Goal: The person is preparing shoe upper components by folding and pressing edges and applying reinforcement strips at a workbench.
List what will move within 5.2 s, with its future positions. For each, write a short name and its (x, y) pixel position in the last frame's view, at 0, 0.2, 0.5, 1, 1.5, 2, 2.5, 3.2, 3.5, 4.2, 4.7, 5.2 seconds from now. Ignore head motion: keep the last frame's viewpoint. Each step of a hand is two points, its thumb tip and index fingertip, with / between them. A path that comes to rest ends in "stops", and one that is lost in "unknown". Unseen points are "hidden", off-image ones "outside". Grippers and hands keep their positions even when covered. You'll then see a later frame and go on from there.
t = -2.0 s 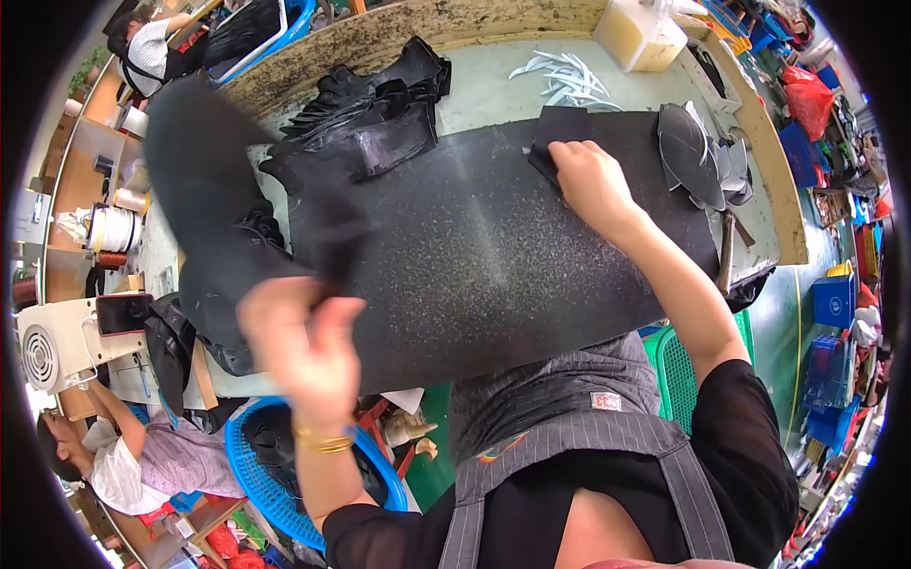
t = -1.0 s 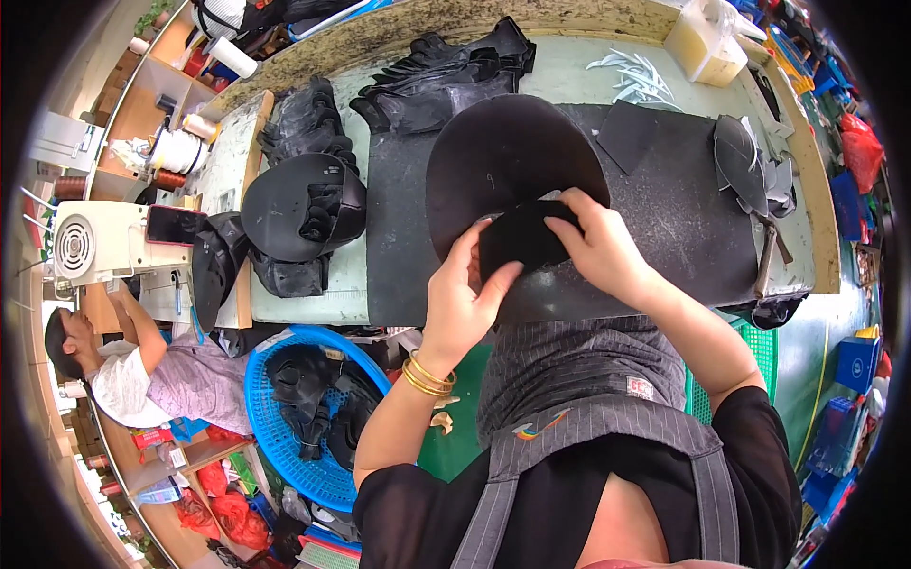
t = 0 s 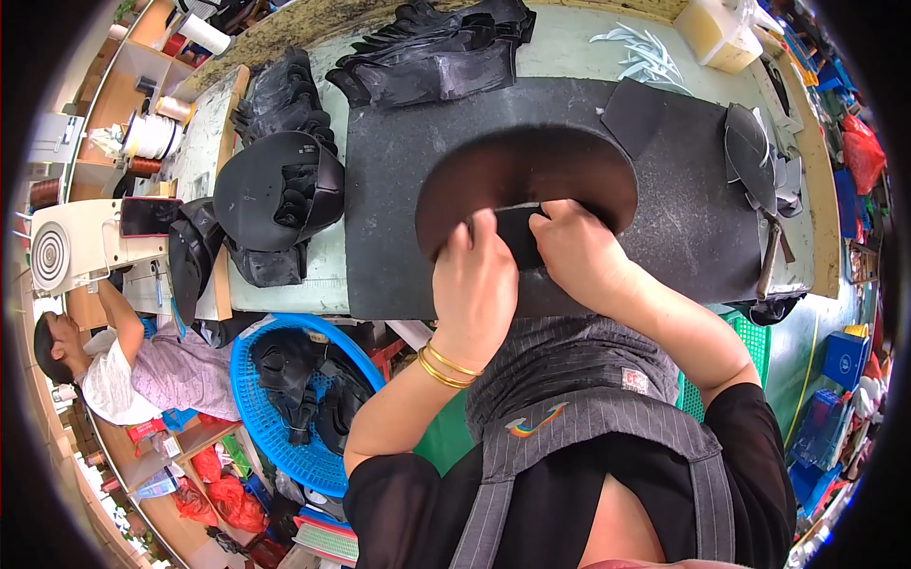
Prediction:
black rounded shoe upper: (524, 178) (528, 176) (507, 178) (537, 207) (555, 235) (550, 200) (535, 178) (203, 229) (192, 258) stops
black rounded shoe upper: (278, 189) (278, 189) (278, 189) (278, 189) (278, 189) (278, 189) (278, 189) (278, 189) (264, 191) (495, 124) (525, 147) (514, 143)
small black fabric patch: (520, 235) (532, 230) (518, 238) (524, 255) (530, 239) (536, 224) (527, 239) hidden hidden hidden hidden hidden
small black fabric patch: (632, 117) (632, 117) (632, 117) (632, 117) (632, 117) (632, 117) (632, 117) (632, 117) (628, 115) (525, 340) (521, 236) (522, 260)
left hand: (494, 243)/(489, 244) (510, 244)/(506, 243) (499, 253)/(508, 237) (507, 282)/(512, 256) (509, 275)/(511, 266) (498, 263)/(508, 228) (490, 264)/(503, 232) (181, 247)/(170, 256) (340, 184)/(310, 196) (531, 264)/(529, 252) (519, 264)/(501, 228) (497, 256)/(498, 241)
right hand: (550, 249)/(543, 238) (552, 255)/(538, 235) (553, 267)/(530, 234) (550, 257)/(537, 252) (548, 283)/(538, 266) (552, 279)/(531, 238) (566, 275)/(548, 242) (640, 225)/(640, 211) (609, 138)/(620, 123) (549, 300)/(525, 282) (546, 204)/(539, 196) (689, 263)/(569, 163)

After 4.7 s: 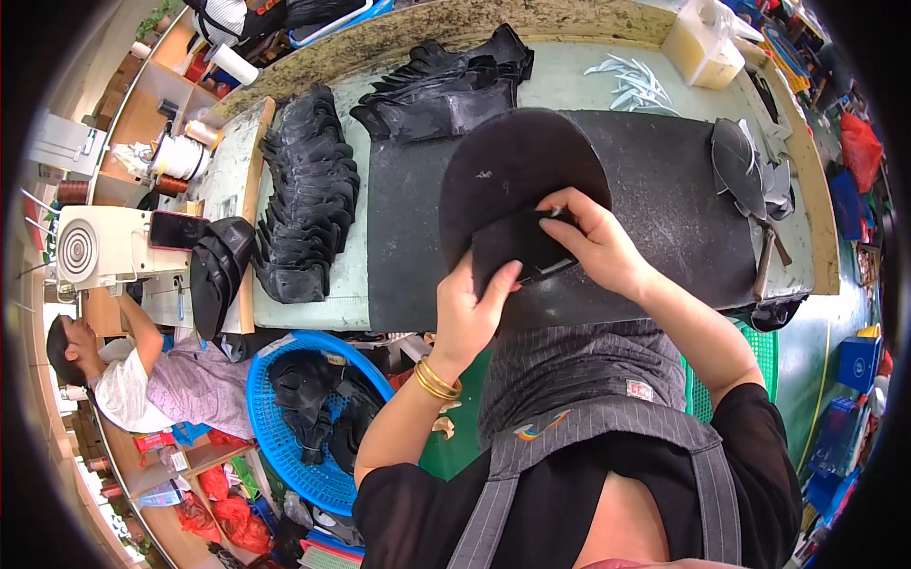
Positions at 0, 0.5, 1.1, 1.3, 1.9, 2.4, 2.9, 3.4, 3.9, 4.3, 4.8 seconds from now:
black rounded shoe upper: (521, 174) (506, 169) (464, 188) (482, 208) (502, 222) (504, 200) (499, 210) (502, 212) (508, 205) (501, 212) (519, 210)
small black fabric patch: (518, 248) (520, 268) (533, 270) (522, 274) (511, 267) (515, 256) (525, 261) (528, 264) (520, 257) (517, 268) (518, 250)
left hand: (520, 277)/(505, 247) (501, 269)/(502, 258) (513, 311)/(508, 271) (517, 314)/(491, 251) (494, 267)/(492, 256) (489, 270)/(489, 253) (526, 287)/(510, 267) (506, 297)/(512, 267) (506, 292)/(518, 264) (513, 293)/(518, 266) (519, 290)/(518, 286)
right hand: (543, 223)/(536, 216) (663, 258)/(556, 184) (575, 248)/(554, 227) (548, 266)/(529, 247) (544, 259)/(537, 250) (543, 256)/(534, 245) (542, 269)/(539, 261) (547, 278)/(527, 244) (550, 280)/(540, 269) (554, 271)/(543, 264) (562, 288)/(540, 277)

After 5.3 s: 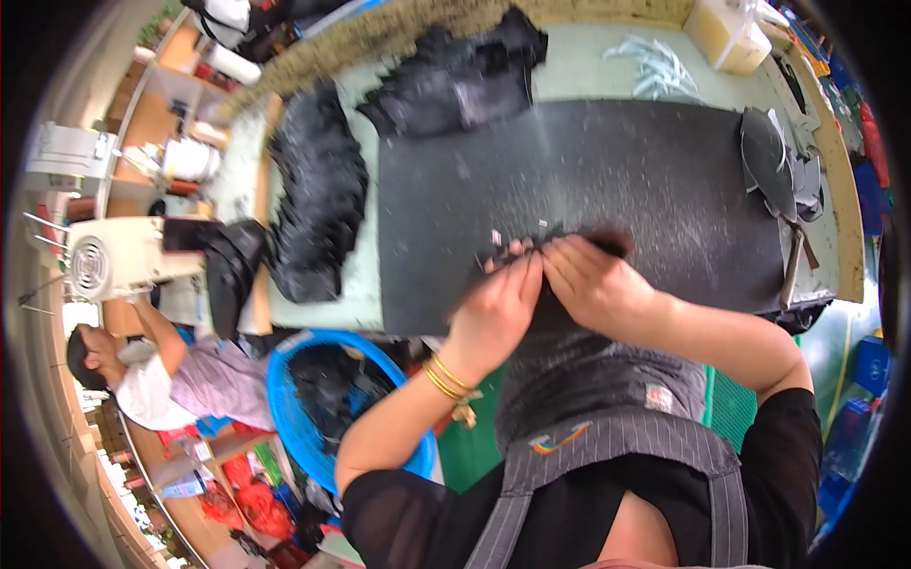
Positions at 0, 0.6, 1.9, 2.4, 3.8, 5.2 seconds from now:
black rounded shoe upper: (544, 253) (526, 263) (227, 278) stops
black leather heel piece: (453, 102) (453, 102) (453, 102) (453, 102) (453, 102) (434, 132)
left hand: (524, 290)/(528, 259) (504, 301)/(516, 273) (248, 256)/(229, 277) (401, 276)/(387, 266) (462, 261)/(451, 247) (461, 195)/(476, 161)
right hand: (569, 299)/(549, 260) (568, 301)/(557, 271) (623, 282)/(617, 268) (622, 290)/(615, 272) (631, 357)/(631, 350) (451, 148)/(453, 148)

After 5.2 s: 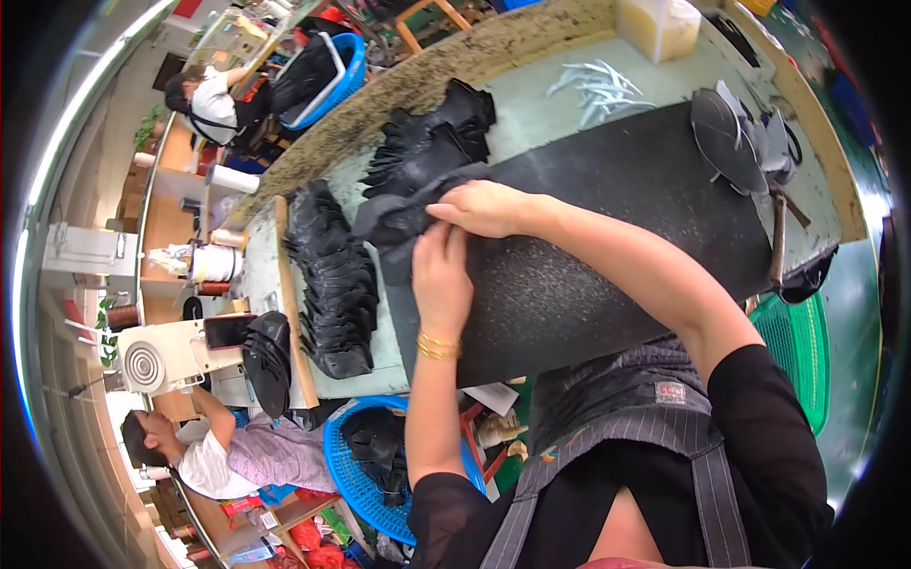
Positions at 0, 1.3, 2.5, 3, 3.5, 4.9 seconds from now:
black leather heel piece: (420, 211) (571, 281) stops
black leather heel piece: (399, 211) (439, 215) stops
stack of dark half-moon pieces: (726, 139) (716, 145) (724, 167) (737, 162) (738, 159) (715, 160)
grey half-moon reinforcement piece: hidden hidden (755, 175) (785, 162) (800, 147) (683, 341)
left hand: (454, 260)/(460, 229) (727, 213)/(722, 147) (718, 189)/(715, 165) (742, 187)/(738, 142) (728, 183)/(718, 137) (656, 354)/(653, 325)
right hand: (434, 224)/(440, 219) (753, 214)/(747, 194) (787, 177)/(782, 168) (817, 171)/(812, 164) (836, 180)/(832, 176) (699, 282)/(691, 267)

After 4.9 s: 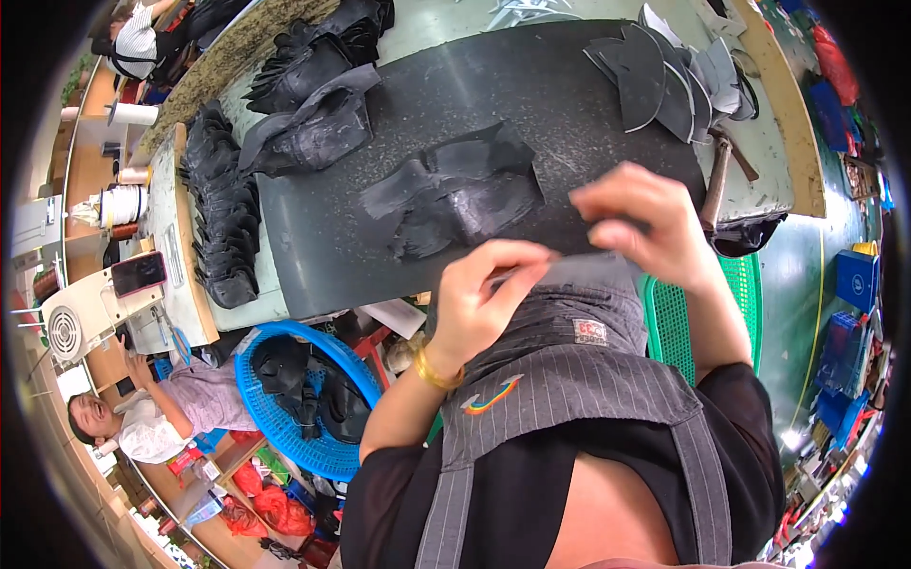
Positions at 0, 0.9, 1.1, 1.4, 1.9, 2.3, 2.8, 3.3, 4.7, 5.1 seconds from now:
black leather heel piece: (455, 192) (455, 192) (455, 192) (455, 192) (455, 192) (455, 192) (434, 192) (427, 184) (474, 202) (482, 188)
grey half-moon reinforcement piece: (576, 270) (515, 289) (534, 352) (530, 325) (458, 201) (467, 211) (468, 217) (475, 192) (500, 233) (495, 218)
left hand: (541, 282)/(538, 248) (468, 289)/(464, 282) (488, 342)/(482, 333) (463, 335)/(460, 321) (416, 233)/(404, 215) (426, 245)/(424, 230) (443, 269)/(434, 254) (453, 244)/(436, 194) (486, 267)/(496, 230) (489, 254)/(494, 226)
right hand: (601, 202)/(591, 183) (606, 162)/(611, 162) (609, 324)/(618, 326) (569, 352)/(569, 321) (474, 193)/(486, 177) (476, 203)/(488, 189) (480, 208)/(494, 193) (467, 190)/(478, 178) (537, 234)/(541, 218) (563, 228)/(563, 217)

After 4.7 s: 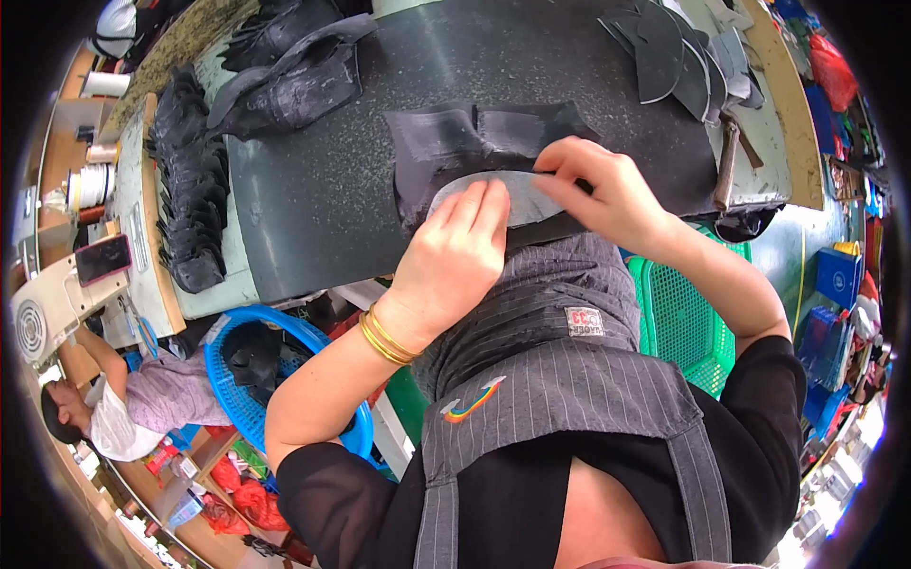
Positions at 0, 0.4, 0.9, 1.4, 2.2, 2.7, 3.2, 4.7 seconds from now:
black leather heel piece: (487, 154) (498, 136) (431, 126) (427, 149) (427, 149) (427, 149) (427, 149) (453, 172)
grey half-moon reinforcement piece: (505, 196) (501, 180) (463, 187) (459, 181) (459, 181) (459, 181) (459, 181) (503, 246)
thin pale blue strip: hidden hidden outside outside (584, 39) (564, 70) (616, 2) (494, 218)
thin pale blue strip: hidden hidden hidden hidden outside (529, 39) outside hidden
thin pale blue strip: hidden hidden hidden (521, 9) (491, 14) (472, 17) stops
left hand: (490, 234)/(503, 192) (493, 219)/(500, 188) (458, 219)/(463, 189) (523, 7)/outside outside (522, 55)/(517, 45) (411, 9)/(384, 7) (475, 276)/(481, 241)
right hand: (550, 198)/(553, 181) (577, 194)/(579, 182) outside outside (589, 11)/(590, 1) (553, 24)/(535, 29) outside (491, 221)/(485, 211)

